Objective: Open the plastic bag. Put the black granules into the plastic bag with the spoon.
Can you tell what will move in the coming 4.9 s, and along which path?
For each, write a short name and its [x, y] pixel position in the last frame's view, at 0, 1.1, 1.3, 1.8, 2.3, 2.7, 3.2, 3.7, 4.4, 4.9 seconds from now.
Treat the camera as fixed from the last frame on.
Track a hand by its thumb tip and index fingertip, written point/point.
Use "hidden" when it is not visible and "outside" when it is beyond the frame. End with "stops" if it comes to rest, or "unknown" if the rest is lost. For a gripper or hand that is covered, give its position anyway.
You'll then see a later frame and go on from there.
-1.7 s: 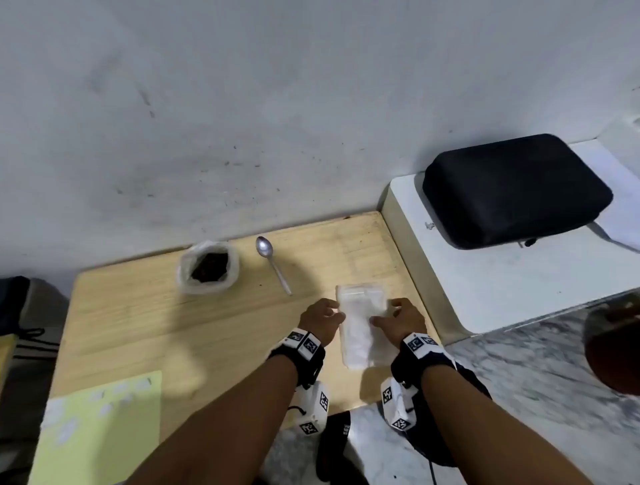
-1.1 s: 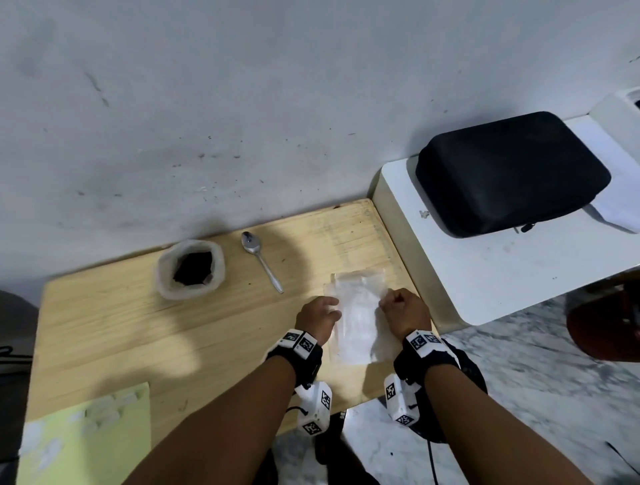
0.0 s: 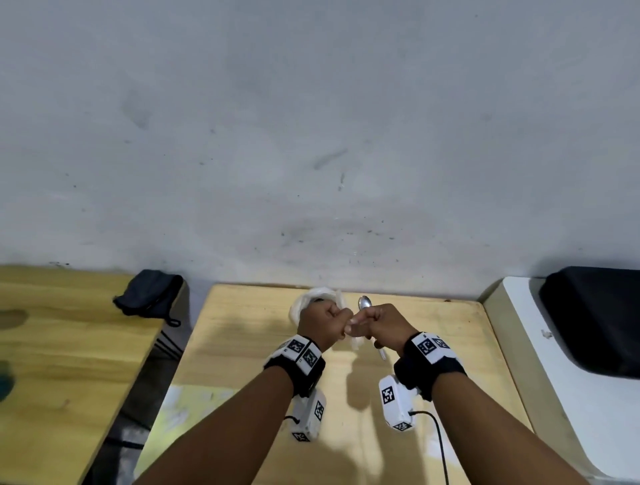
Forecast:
metal spoon: [371, 322] [371, 322] [371, 322] [371, 322] [371, 322] [371, 320] [368, 319] [373, 307] [344, 301] [344, 313]
clear zip plastic bag: [351, 332] [346, 328] [341, 314] [346, 322] [338, 320] [322, 317] [322, 317] [298, 344] [300, 338] [299, 336]
left hand: [349, 313]/[338, 326] [343, 310]/[330, 320] [361, 344]/[331, 282] [345, 352]/[338, 287] [347, 337]/[334, 300] [332, 332]/[317, 304] [331, 332]/[316, 304] [313, 337]/[295, 315] [313, 334]/[300, 314] [311, 338]/[301, 311]
right hand: [347, 329]/[352, 329] [359, 314]/[366, 311] [356, 307]/[363, 302] [363, 312]/[341, 312] [350, 317]/[346, 316] [381, 339]/[386, 338] [373, 341]/[374, 344] [387, 305]/[387, 307] [354, 301]/[357, 306] [346, 313]/[350, 315]

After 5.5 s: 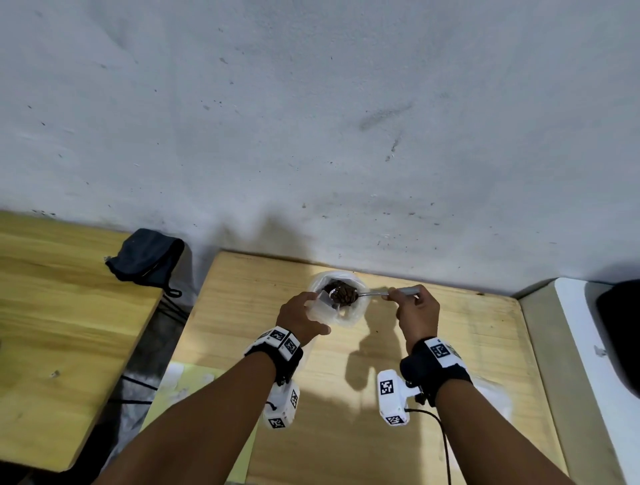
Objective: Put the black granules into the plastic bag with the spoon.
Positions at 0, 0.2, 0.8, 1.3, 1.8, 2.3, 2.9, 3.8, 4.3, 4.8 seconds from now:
metal spoon: [374, 294] [366, 301] [371, 279] [367, 285] [380, 288] [363, 293] [362, 281] [381, 288] [376, 304] [380, 308]
right hand: [392, 291]/[396, 299] [369, 295]/[382, 304] [378, 292]/[389, 301] [364, 299]/[377, 307] [396, 297]/[403, 298] [363, 291]/[378, 295] [373, 294]/[382, 302] [396, 301]/[406, 301] [382, 303]/[397, 311] [391, 308]/[399, 316]

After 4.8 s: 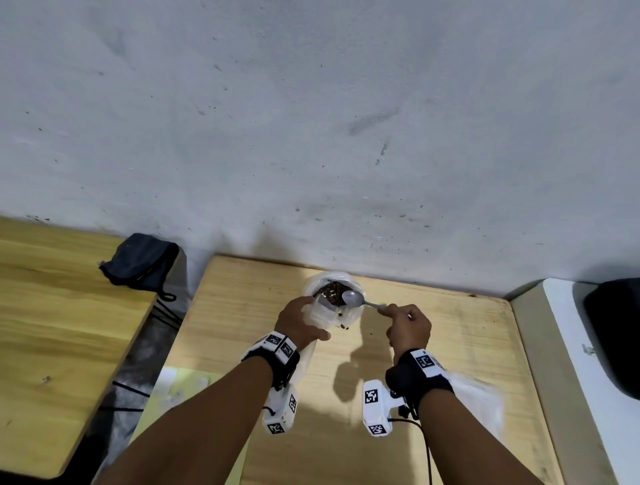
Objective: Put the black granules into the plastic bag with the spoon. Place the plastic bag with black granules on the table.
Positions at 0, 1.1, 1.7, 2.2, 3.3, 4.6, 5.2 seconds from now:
metal spoon: [370, 304] hidden hidden hidden hidden [363, 315] [363, 315]
clear zip plastic bag: [315, 335] [337, 324] [346, 325] [349, 321] [335, 329] [311, 386] [311, 386]
left hand: [333, 335]/[315, 300] [333, 284]/[323, 277] [342, 287]/[337, 288] [341, 278]/[337, 291] [317, 321]/[315, 303] [420, 397]/[422, 400] [460, 406]/[458, 398]
right hand: [384, 309]/[392, 317] [355, 290]/[367, 281] [355, 289]/[360, 292] [361, 285]/[369, 288] [352, 326]/[354, 321] [469, 414]/[474, 402] [495, 415]/[504, 413]

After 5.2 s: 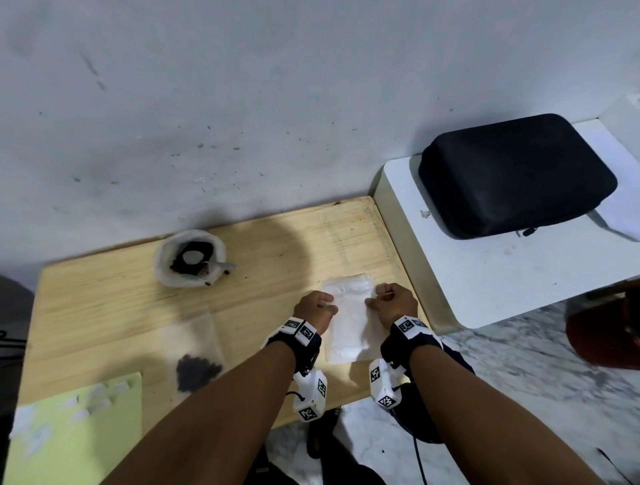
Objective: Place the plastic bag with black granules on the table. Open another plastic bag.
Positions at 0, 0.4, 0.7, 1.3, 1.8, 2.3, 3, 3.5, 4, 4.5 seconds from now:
clear zip plastic bag: [351, 318] [358, 310] [356, 303] [348, 311] [351, 307] [279, 297] [149, 285] [136, 282] [146, 289] [149, 262]
left hand: [335, 307]/[334, 301] [333, 308]/[334, 299] [326, 291]/[326, 282] [328, 302]/[326, 292] [331, 294]/[332, 284] [265, 266]/[280, 264] [137, 245]/[148, 261] [116, 256]/[128, 272] [133, 258]/[123, 278] [178, 291]/[126, 216]
right hand: [368, 301]/[376, 296] [383, 290]/[381, 290] [382, 277]/[377, 272] [363, 292]/[368, 292] [372, 286]/[371, 280] [309, 263]/[302, 256] [141, 263]/[150, 259] [144, 258]/[147, 259] [160, 235]/[162, 235] [171, 249]/[157, 247]

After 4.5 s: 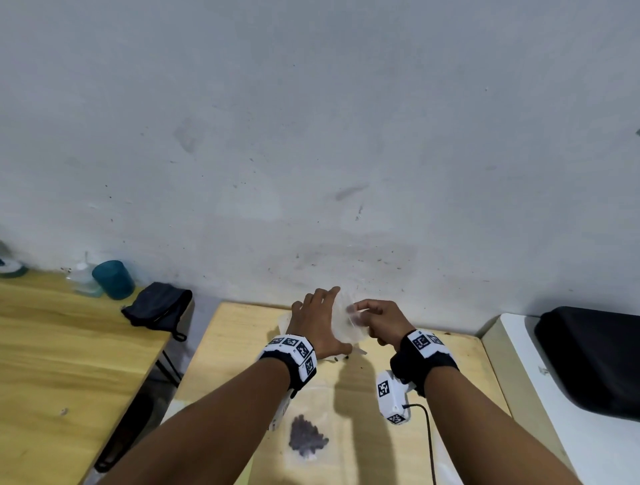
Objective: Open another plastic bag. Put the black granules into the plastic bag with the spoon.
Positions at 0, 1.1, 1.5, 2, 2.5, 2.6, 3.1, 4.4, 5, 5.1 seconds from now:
metal spoon: [354, 344] [354, 344] [347, 348] [353, 317] [350, 323] [350, 327] [355, 331] [349, 334] [365, 334] [365, 336]
clear zip plastic bag: [343, 322] [310, 340] [309, 350] [311, 343] [309, 349] [310, 349] [310, 350] [314, 350] stops
left hand: [355, 350]/[338, 288] [326, 339]/[308, 323] [327, 342]/[315, 331] [325, 327]/[318, 328] [325, 339]/[311, 339] [325, 343]/[312, 338] [323, 353]/[309, 330] [324, 357]/[312, 333] stops
right hand: [357, 318]/[349, 314] [356, 329]/[354, 328] [348, 349]/[363, 346] [360, 317]/[365, 320] [357, 322]/[361, 325] [356, 326]/[361, 330] [362, 334]/[368, 335] [347, 339]/[358, 341] [377, 337]/[388, 340] [375, 338]/[386, 341]

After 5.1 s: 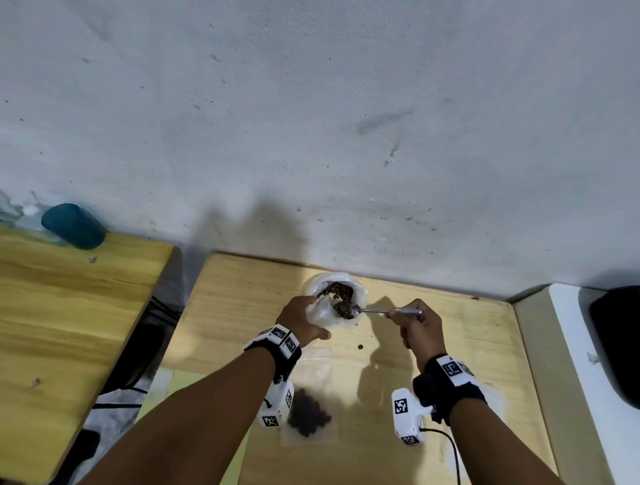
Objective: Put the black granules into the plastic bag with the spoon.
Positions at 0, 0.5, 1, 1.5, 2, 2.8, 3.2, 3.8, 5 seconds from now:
metal spoon: [380, 311] [384, 302] [362, 308] [370, 295] [380, 305] [366, 296] [358, 309] [369, 320] hidden
clear zip plastic bag: [320, 322] [321, 323] [317, 324] [317, 323] [320, 322] [321, 323] [321, 325] [332, 315] [352, 316]
left hand: [333, 335]/[313, 298] [331, 335]/[315, 300] [336, 324]/[316, 297] [332, 326]/[315, 298] [331, 330]/[315, 297] [334, 331]/[318, 298] [335, 331]/[317, 298] [329, 291]/[320, 293] [350, 278]/[346, 284]
right hand: [393, 314]/[406, 321] [396, 309]/[405, 317] [358, 311]/[370, 316] [388, 305]/[399, 305] [394, 308]/[406, 315] [376, 300]/[384, 308] [366, 310]/[379, 308] [358, 291]/[357, 291] [371, 283]/[374, 281]

